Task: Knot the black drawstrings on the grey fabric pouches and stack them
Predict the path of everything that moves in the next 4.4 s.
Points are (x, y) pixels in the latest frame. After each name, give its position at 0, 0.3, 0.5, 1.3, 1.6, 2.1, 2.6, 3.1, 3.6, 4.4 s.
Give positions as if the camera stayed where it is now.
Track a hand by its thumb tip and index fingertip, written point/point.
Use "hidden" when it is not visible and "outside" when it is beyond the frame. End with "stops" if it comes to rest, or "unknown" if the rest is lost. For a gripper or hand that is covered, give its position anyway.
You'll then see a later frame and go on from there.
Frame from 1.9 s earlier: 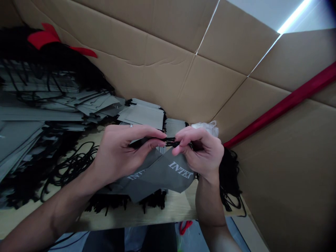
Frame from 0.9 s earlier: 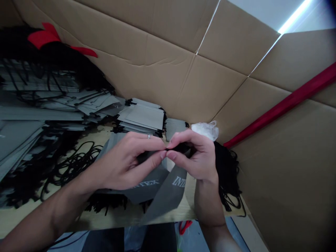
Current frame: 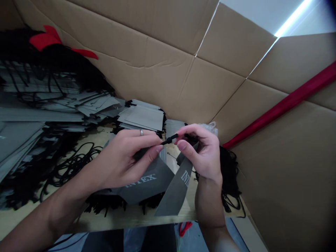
grey INTEX drawstring pouch: (143, 179) (142, 181) (141, 180) (136, 179) (134, 179) (137, 177) (149, 146) (157, 143) (131, 187) (141, 177)
grey INTEX drawstring pouch: (177, 189) (172, 189) (171, 193) (176, 188) (169, 181) (175, 177) (180, 200) (172, 198) (165, 195) (164, 186)
left hand: (159, 147)/(154, 159) (166, 149)/(166, 149) (163, 144)/(166, 145) (163, 144)/(164, 145) (161, 142)/(164, 143) (155, 137)/(152, 146) (140, 112)/(140, 119) (141, 117)/(135, 105) (160, 146)/(164, 144) (162, 145)/(160, 138)
right hand: (173, 143)/(175, 137) (168, 141)/(172, 141) (166, 144)/(170, 144) (168, 144)/(169, 140) (165, 143)/(165, 134) (177, 134)/(178, 129) (163, 172)/(167, 149) (188, 146)/(180, 149) (155, 156)/(159, 163) (164, 144)/(169, 144)

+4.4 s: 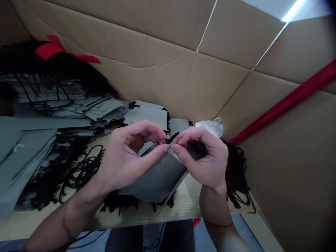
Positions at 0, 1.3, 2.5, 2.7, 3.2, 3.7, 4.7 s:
grey INTEX drawstring pouch: (153, 178) (153, 179) (159, 184) (158, 191) (165, 198) (157, 196) (158, 198)
grey INTEX drawstring pouch: (176, 186) (173, 183) (171, 183) (171, 188) (178, 194) (169, 190) (169, 190)
left hand: (170, 147)/(168, 140) (168, 143)/(175, 144) (168, 154)/(168, 152) (167, 153)/(168, 155) (164, 155)/(166, 157) (166, 154)/(167, 159) (168, 156)/(167, 157)
right hand: (173, 145)/(177, 145) (178, 145)/(176, 144) (173, 148)/(170, 150) (174, 154)/(172, 153) (172, 156)/(172, 153) (173, 157)/(172, 156) (174, 153)/(173, 154)

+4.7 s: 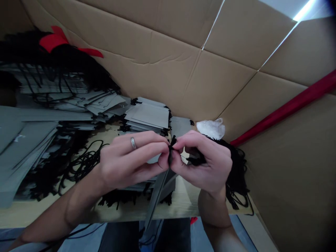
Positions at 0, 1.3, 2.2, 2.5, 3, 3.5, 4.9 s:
grey INTEX drawstring pouch: (156, 195) (151, 185) (145, 182) (147, 182) (148, 181) (149, 188) (151, 179)
grey INTEX drawstring pouch: (168, 188) (173, 186) (177, 183) (176, 183) (172, 183) (171, 187) (178, 192)
left hand: (168, 153)/(167, 154) (173, 148)/(177, 140) (173, 146)/(175, 143) (174, 148)/(174, 140) (179, 146)/(174, 143) (181, 149)/(175, 148) (180, 152)/(177, 150)
right hand: (175, 150)/(174, 152) (176, 140)/(177, 143) (173, 144)/(178, 137) (173, 141)/(176, 136) (173, 142)/(173, 143) (175, 143)/(178, 142) (174, 144)/(176, 146)

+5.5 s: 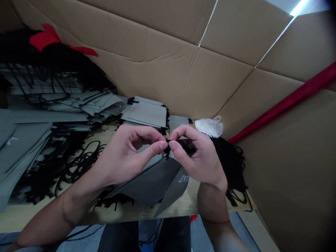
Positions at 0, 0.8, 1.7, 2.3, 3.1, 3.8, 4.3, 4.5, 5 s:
grey INTEX drawstring pouch: (149, 180) (145, 181) (156, 191) (150, 176) (148, 182) (145, 185) (143, 187) (145, 184) (146, 182)
grey INTEX drawstring pouch: (174, 190) (174, 193) (195, 204) (170, 181) (171, 188) (170, 189) (166, 189) (167, 185) (169, 187)
left hand: (173, 149)/(170, 151) (173, 152)/(173, 156) (170, 161)/(167, 170) (167, 144)/(168, 150) (161, 155)/(167, 155) (162, 154)/(164, 158) (163, 156)/(161, 156) (158, 153)/(160, 156) (170, 146)/(172, 141)
right hand: (169, 143)/(170, 145) (174, 140)/(177, 141) (164, 171)/(172, 156) (172, 145)/(170, 141) (172, 152)/(171, 149) (170, 153)/(169, 152) (171, 157)/(172, 155) (178, 149)/(177, 149) (174, 147)/(173, 143)

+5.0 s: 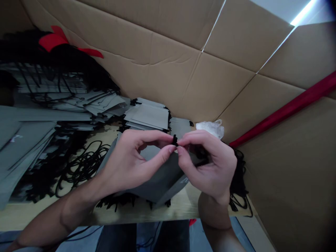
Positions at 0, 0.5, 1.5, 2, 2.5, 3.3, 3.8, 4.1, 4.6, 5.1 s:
grey INTEX drawstring pouch: (151, 183) (151, 184) (148, 185) (148, 187) (151, 191) (151, 190) (152, 191) (149, 191) (159, 190) (154, 180)
grey INTEX drawstring pouch: (173, 189) (178, 196) (175, 197) (177, 194) (176, 187) (177, 187) (179, 196) (174, 191) (177, 192) (198, 170)
left hand: (174, 148)/(176, 143) (177, 152)/(179, 148) (178, 158)/(176, 163) (177, 161)/(174, 172) (175, 159)/(175, 172) (180, 155)/(172, 179) (183, 165)/(163, 188) (181, 158)/(168, 182) (185, 164)/(164, 186) (179, 143)/(175, 159)
right hand: (178, 150)/(179, 146) (177, 146)/(179, 151) (180, 141)/(183, 145) (165, 167)/(171, 157) (169, 160)/(177, 158) (172, 157)/(173, 151) (176, 162)/(172, 154) (168, 169)/(170, 154) (182, 161)/(177, 159) (247, 135)/(213, 153)

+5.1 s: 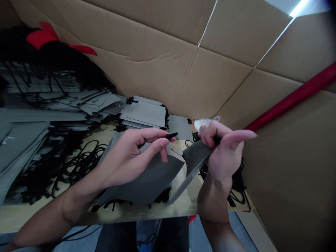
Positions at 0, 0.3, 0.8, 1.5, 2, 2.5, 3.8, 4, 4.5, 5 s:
grey INTEX drawstring pouch: (147, 178) (147, 171) (139, 161) (144, 152) (139, 163) (141, 164) (132, 177) (131, 180) (147, 163) (152, 132)
grey INTEX drawstring pouch: (192, 168) (182, 183) (165, 175) (154, 176) (166, 172) (171, 170) (164, 175) (165, 180) (181, 191) hidden
left hand: (173, 140)/(169, 157) (170, 136)/(171, 136) (169, 135)/(160, 131) (160, 133)/(164, 138) (158, 132)/(162, 136) (160, 133)/(166, 139) (164, 141)/(165, 150) (166, 150)/(163, 161) (145, 114)/(147, 124) (132, 101)/(133, 108)
right hand: (240, 130)/(208, 150) (191, 131)/(182, 138) (186, 137)/(170, 127) (170, 141)/(182, 139) (177, 142)/(178, 142) (176, 139)/(187, 141) (163, 145)/(163, 141) (163, 151)/(168, 144) (173, 157)/(176, 128) (172, 145)/(161, 147)

